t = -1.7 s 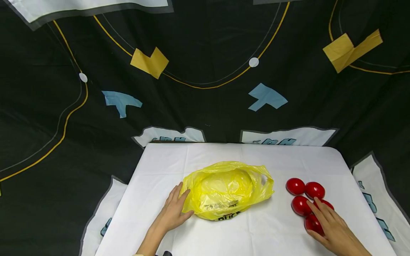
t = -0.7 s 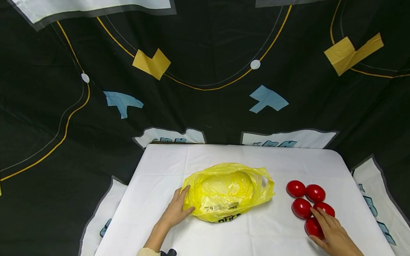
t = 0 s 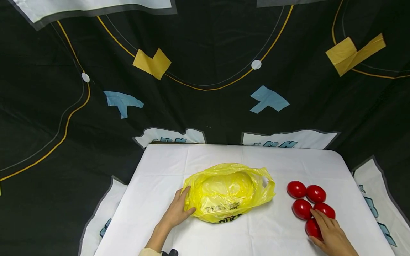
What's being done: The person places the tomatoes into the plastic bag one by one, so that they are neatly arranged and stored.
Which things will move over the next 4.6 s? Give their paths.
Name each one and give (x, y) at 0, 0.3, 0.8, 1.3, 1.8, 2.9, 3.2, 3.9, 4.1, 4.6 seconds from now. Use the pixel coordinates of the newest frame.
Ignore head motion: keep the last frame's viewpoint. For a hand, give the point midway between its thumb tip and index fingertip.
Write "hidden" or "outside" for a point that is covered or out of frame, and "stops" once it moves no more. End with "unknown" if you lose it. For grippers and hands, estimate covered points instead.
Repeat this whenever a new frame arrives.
red tomato: (315, 229) (315, 229) (315, 229) (315, 230) (315, 229) (314, 230) (313, 228) (309, 221) (307, 220) (294, 212)
right hand: (303, 225) (305, 227) (307, 229) (305, 228) (308, 229) (306, 229) (305, 227) (301, 221) (299, 219) (285, 213)

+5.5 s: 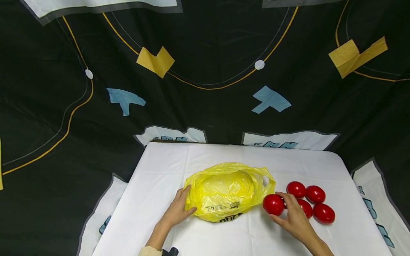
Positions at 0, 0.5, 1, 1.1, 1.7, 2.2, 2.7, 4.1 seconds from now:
red tomato: (274, 205) (264, 202) (254, 200) (253, 200) (248, 201) (246, 202) (238, 199) (219, 197)
right hand: (265, 203) (257, 201) (248, 199) (246, 199) (241, 200) (239, 201) (231, 198) (212, 196)

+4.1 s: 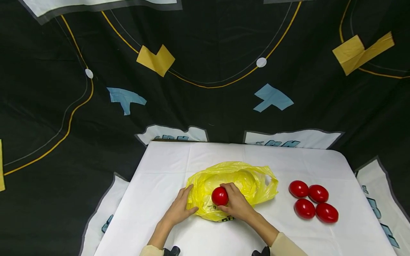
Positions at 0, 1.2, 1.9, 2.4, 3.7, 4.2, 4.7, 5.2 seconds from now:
right hand: (214, 195) (211, 195) (209, 196) (208, 198) (216, 194) (222, 193) (234, 195) (259, 198)

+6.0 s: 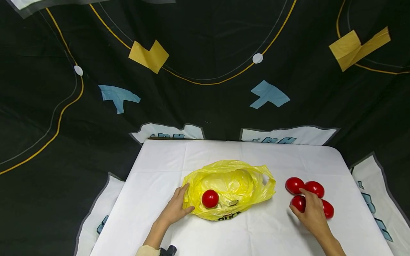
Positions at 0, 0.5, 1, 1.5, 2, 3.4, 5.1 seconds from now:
red tomato: (300, 204) (300, 204) (300, 205) (299, 206) (298, 207) (295, 201) (282, 189)
right hand: (289, 197) (294, 201) (295, 204) (294, 205) (293, 206) (288, 200) (274, 188)

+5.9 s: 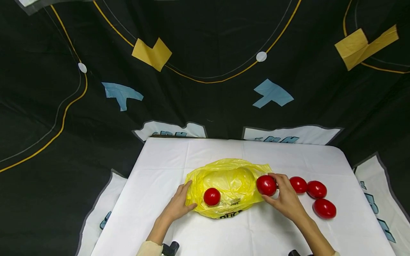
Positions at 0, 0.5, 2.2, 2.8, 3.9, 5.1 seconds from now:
red tomato: (267, 186) (255, 189) (231, 194) (228, 197) stops
right hand: (260, 185) (249, 188) (225, 193) (222, 196) stops

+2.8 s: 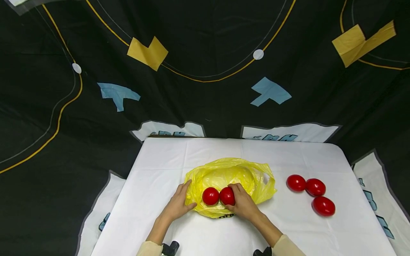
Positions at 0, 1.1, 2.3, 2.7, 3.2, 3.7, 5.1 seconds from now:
right hand: (222, 195) (221, 196) (222, 195) (225, 192) (241, 191) (270, 192) (318, 202)

